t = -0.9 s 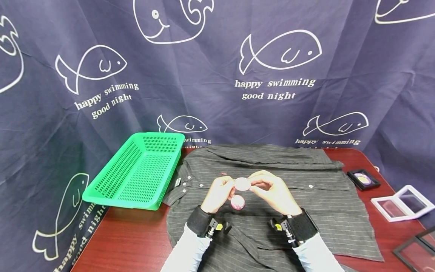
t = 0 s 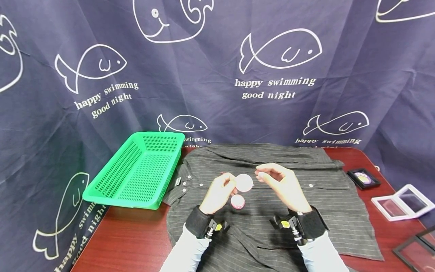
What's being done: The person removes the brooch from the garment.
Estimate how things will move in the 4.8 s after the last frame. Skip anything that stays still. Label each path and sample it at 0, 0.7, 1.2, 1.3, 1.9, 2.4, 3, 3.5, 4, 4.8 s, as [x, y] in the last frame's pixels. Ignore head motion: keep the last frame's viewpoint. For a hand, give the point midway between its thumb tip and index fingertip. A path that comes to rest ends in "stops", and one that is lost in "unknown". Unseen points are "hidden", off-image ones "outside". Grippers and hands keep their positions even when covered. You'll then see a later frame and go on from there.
right hand: [262, 173] [251, 181] stops

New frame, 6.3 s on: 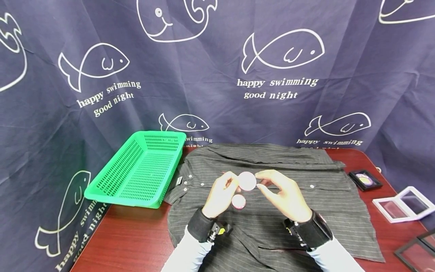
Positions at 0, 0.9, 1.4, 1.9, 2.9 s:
round red badge with yellow paw design: [247, 181] [247, 182] [248, 184] [255, 181] [332, 175]
left hand: [244, 183] [244, 184] [245, 186] [244, 187] [232, 184]
right hand: [262, 183] [258, 188] [260, 189] [268, 184] [343, 183]

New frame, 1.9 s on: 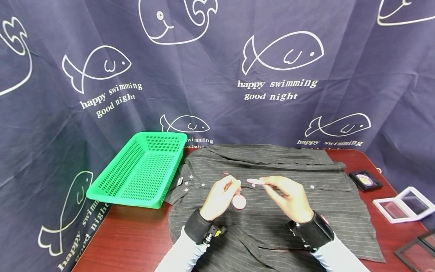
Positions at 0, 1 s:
round red badge with yellow paw design: [255, 181] [331, 175]
left hand: [244, 187] [233, 184]
right hand: [267, 184] [343, 183]

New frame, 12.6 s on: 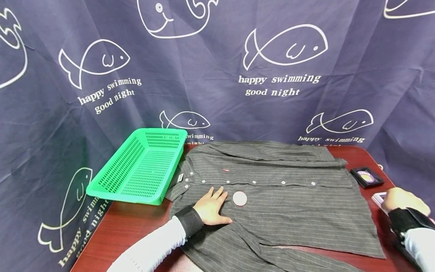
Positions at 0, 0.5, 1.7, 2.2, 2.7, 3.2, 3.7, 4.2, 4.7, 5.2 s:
white hinged display case: [382, 202] [383, 203] [394, 204] stops

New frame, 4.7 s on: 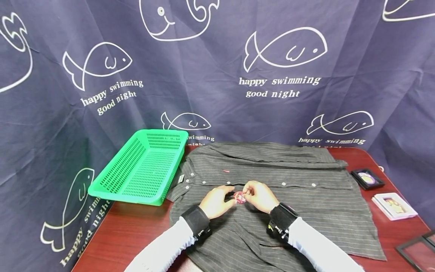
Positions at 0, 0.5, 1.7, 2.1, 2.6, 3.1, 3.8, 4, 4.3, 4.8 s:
round pink patterned badge: [240, 197] [240, 198] [239, 199] [240, 200] [241, 202] [241, 205] [239, 207] stops
left hand: [239, 195] [240, 198] [240, 201] [241, 201] [245, 201] [245, 205] [243, 204] [244, 205] [246, 205] [243, 209]
right hand: [249, 196] [248, 198] [248, 200] [248, 202] [247, 204] [247, 208] [249, 212] [248, 211] stops

